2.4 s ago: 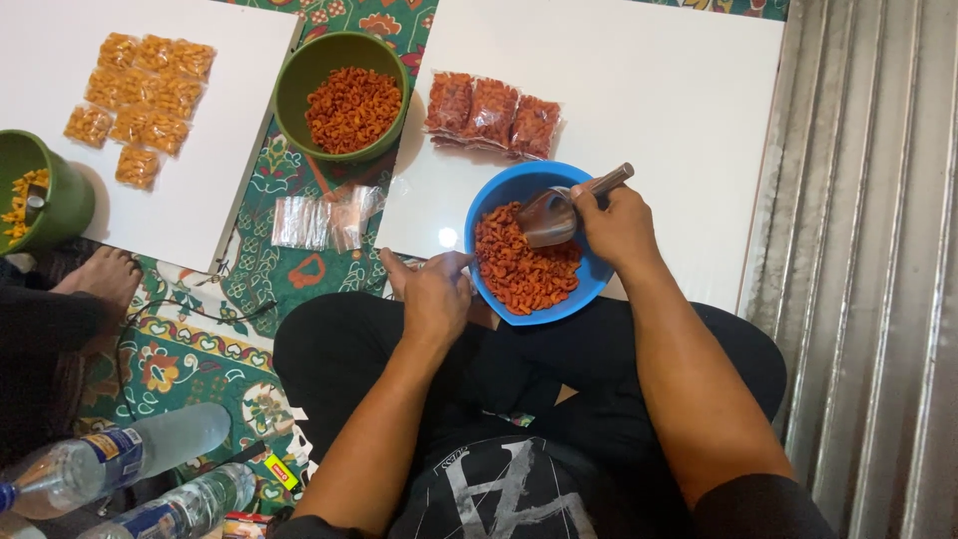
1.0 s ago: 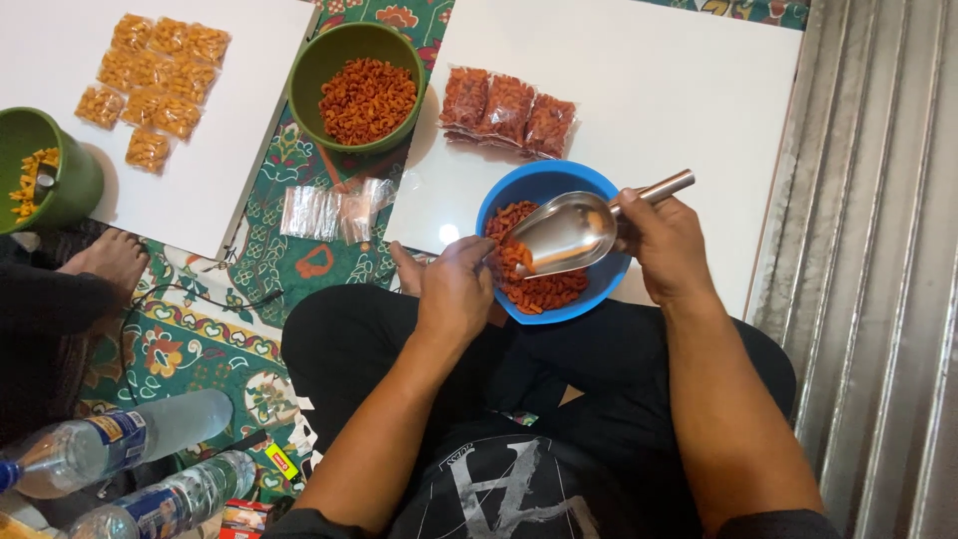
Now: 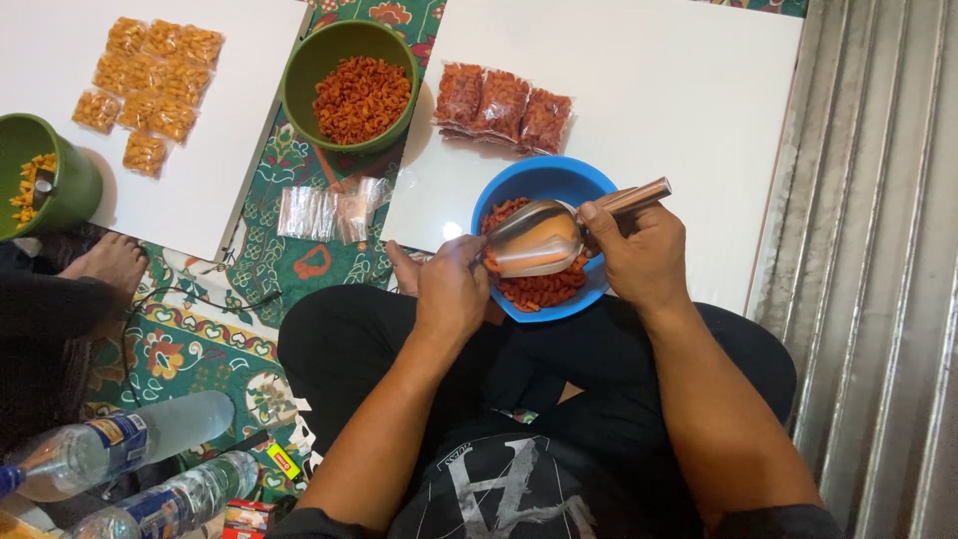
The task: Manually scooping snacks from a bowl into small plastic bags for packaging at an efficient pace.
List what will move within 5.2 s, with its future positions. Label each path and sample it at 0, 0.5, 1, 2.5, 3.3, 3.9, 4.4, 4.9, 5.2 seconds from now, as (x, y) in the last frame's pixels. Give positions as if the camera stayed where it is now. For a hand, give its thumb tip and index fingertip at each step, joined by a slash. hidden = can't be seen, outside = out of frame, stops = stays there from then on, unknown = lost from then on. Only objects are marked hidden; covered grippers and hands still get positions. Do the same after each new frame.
metal scoop: (549, 235) (579, 203) (570, 215) (579, 208) (567, 221) (541, 220) (551, 210) (574, 209) (554, 228)
small clear plastic bag: (488, 265) (477, 270) (475, 270) (473, 270) (471, 267) (473, 264) (466, 260) (474, 260) (484, 260)
left hand: (482, 265)/(494, 236) (471, 270)/(483, 237) (469, 273)/(485, 248) (463, 274)/(479, 251) (464, 270)/(479, 241) (466, 268)/(477, 236) (458, 264)/(472, 233) (464, 262)/(481, 234) (468, 260)/(484, 234)
right hand: (590, 204)/(587, 223) (588, 199)/(594, 197) (584, 213)/(586, 206) (599, 209)/(600, 194) (590, 210)/(589, 203) (575, 195)/(575, 198) (601, 186)/(602, 193) (638, 175)/(632, 185) (609, 192)/(609, 201)

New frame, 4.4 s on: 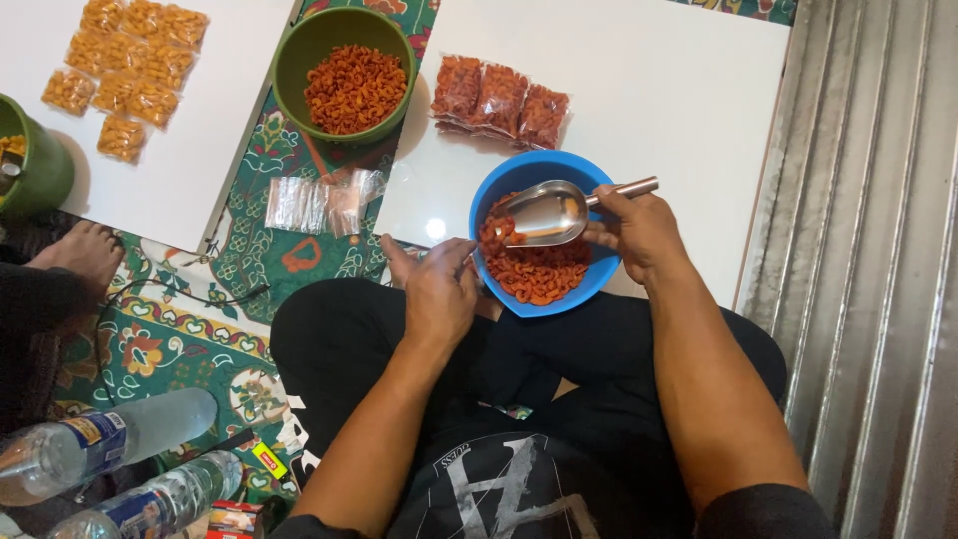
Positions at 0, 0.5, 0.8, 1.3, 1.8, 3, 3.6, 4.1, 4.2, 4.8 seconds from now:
metal scoop: (554, 211) (580, 211) (563, 228) (549, 233) (563, 193) (571, 225) (561, 209) (546, 210) (545, 209) (576, 194)
small clear plastic bag: (477, 258) (485, 258) (493, 258) (489, 260) (469, 262) (479, 260) (478, 263) (480, 260) (480, 259) (487, 241)
left hand: (469, 261)/(484, 230) (475, 259)/(492, 232) (477, 258)/(493, 232) (480, 259)/(492, 231) (460, 262)/(471, 239) (472, 267)/(492, 241) (468, 264)/(482, 236) (469, 257)/(488, 229) (470, 257)/(489, 228) (467, 242)/(486, 220)
right hand: (605, 189)/(604, 197) (645, 179)/(637, 189) (619, 194)/(618, 203) (590, 207)/(594, 217) (585, 197)/(592, 182) (598, 232)/(594, 215) (615, 190)/(615, 187) (598, 191)/(601, 191) (599, 190)/(602, 193) (650, 171)/(653, 178)

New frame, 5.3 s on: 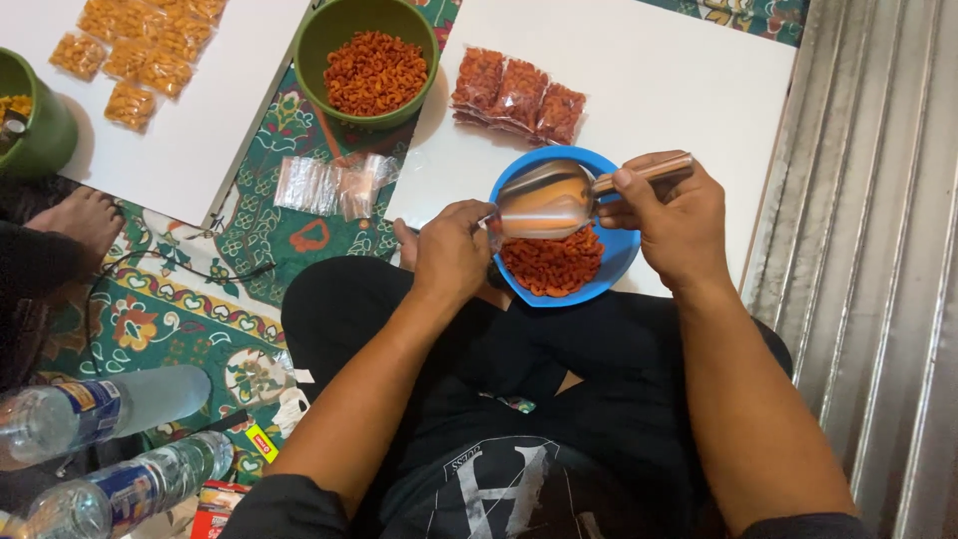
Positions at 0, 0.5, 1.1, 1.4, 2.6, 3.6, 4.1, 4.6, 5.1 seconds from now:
metal scoop: (558, 198) (621, 217) (592, 236) (594, 228) (599, 215) (603, 211) (598, 233) (597, 234) (616, 213)
small clear plastic bag: (493, 232) (483, 242) (485, 245) (487, 245) (491, 247) (493, 239) (530, 241) (527, 244) (511, 238)
left hand: (479, 227)/(500, 205) (469, 240)/(484, 222) (472, 242)/(490, 225) (476, 242)/(490, 229) (474, 245)/(494, 225) (481, 238)/(498, 217) (518, 239)/(541, 212) (515, 242)/(533, 217) (498, 239)/(518, 204)
right hand: (621, 171)/(628, 171) (636, 187)/(656, 188) (638, 201)/(637, 202) (647, 198)/(649, 199) (680, 181)/(680, 188) (687, 196)/(679, 206) (686, 218)/(684, 223) (673, 212)/(679, 213) (689, 186)/(694, 189)

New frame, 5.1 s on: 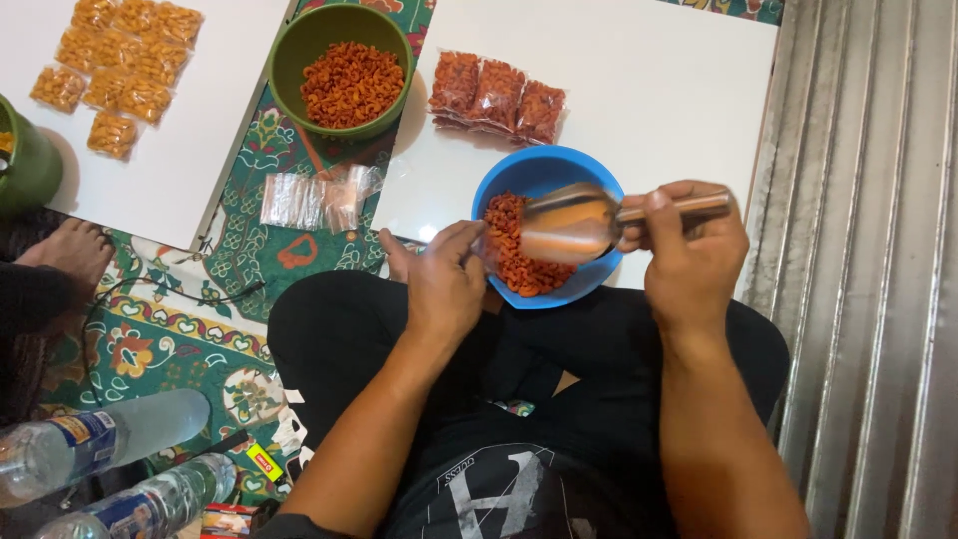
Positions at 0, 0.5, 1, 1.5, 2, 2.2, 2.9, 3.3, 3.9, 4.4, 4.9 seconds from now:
metal scoop: (582, 223) (582, 243) (569, 217) (569, 217) (569, 217) (569, 217) (570, 230) (561, 230) (542, 176) (552, 221) (558, 241)
small clear plastic bag: (485, 252) (477, 260) (487, 269) (472, 277) (465, 281) (466, 281) (460, 280) (456, 275) stops
left hand: (471, 253)/(490, 217) (461, 260)/(475, 233) (474, 271)/(498, 235) (464, 278)/(467, 258) (448, 289)/(465, 271) (448, 285)/(467, 271) (448, 281)/(463, 267) (443, 279)/(454, 262) (441, 273)/(454, 262) stops
right hand: (656, 190)/(662, 193) (654, 202)/(665, 206) (518, 269)/(524, 243) (478, 268)/(482, 274) (479, 277)/(485, 278) (479, 280)/(485, 279) (607, 155)/(639, 147) (566, 181)/(582, 184) (558, 181)/(557, 158) (572, 209)/(565, 192) (564, 230)/(556, 222)

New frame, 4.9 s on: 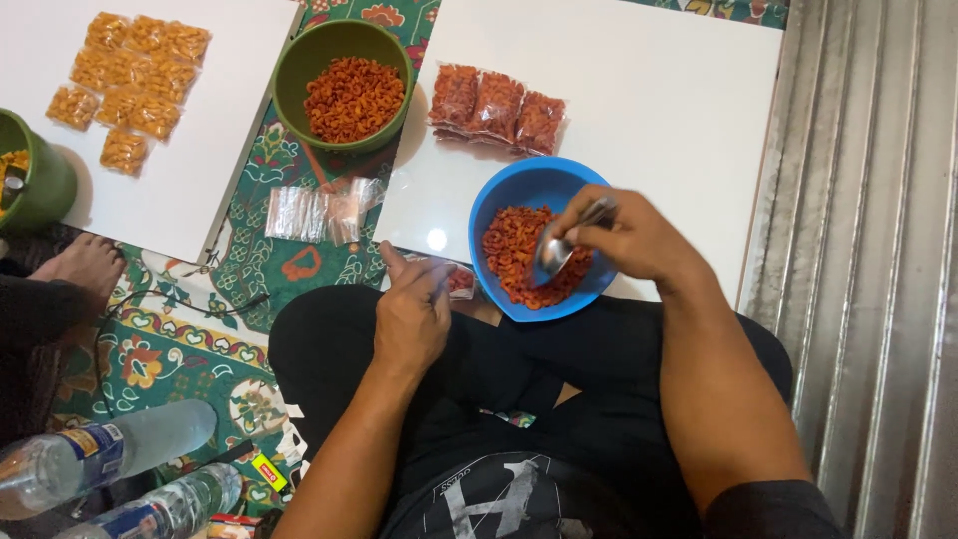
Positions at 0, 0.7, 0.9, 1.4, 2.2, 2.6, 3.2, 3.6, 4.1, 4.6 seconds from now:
metal scoop: (557, 249) (586, 217) (568, 231) (560, 226) (541, 237) (528, 240) (572, 206) (567, 221) (547, 233) (548, 228)
left hand: (447, 276)/(458, 267) (444, 276)/(457, 264) (443, 277)/(455, 264) (445, 277)/(461, 262) (470, 267)/(483, 243) (464, 269)/(469, 246) (446, 268)/(456, 243) (447, 270)/(457, 248) (445, 273)/(457, 249) (440, 274)/(454, 252)
right hand: (565, 237)/(557, 230) (616, 173)/(621, 170) (601, 182)/(606, 180) (604, 180)/(612, 179) (592, 178)/(612, 167) (581, 187)/(602, 176) (626, 167)/(641, 158) (605, 182)/(611, 184) (589, 186)/(594, 190) (608, 185)/(610, 188)

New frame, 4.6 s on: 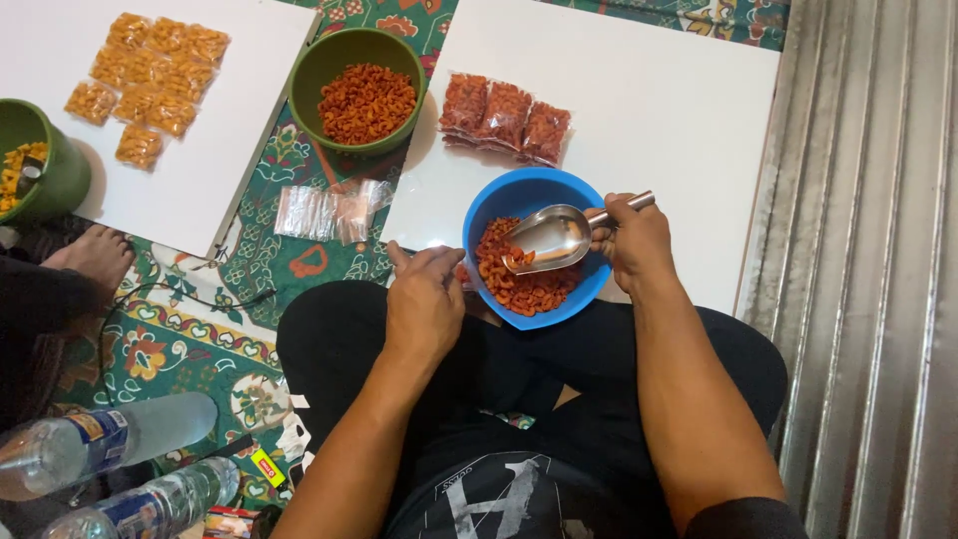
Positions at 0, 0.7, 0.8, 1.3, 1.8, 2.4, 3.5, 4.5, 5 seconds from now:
metal scoop: (555, 237) (522, 243) (524, 244) (573, 226) (562, 242) (555, 236) (521, 245) (557, 242) (531, 253)
right hand: (614, 197)/(615, 200) (581, 194)/(599, 196) (588, 194)/(604, 195) (580, 206)/(596, 203) (609, 199)/(611, 201) (617, 202)/(616, 204) (585, 194)/(602, 195) (606, 203)/(603, 206) (581, 206)/(583, 212)

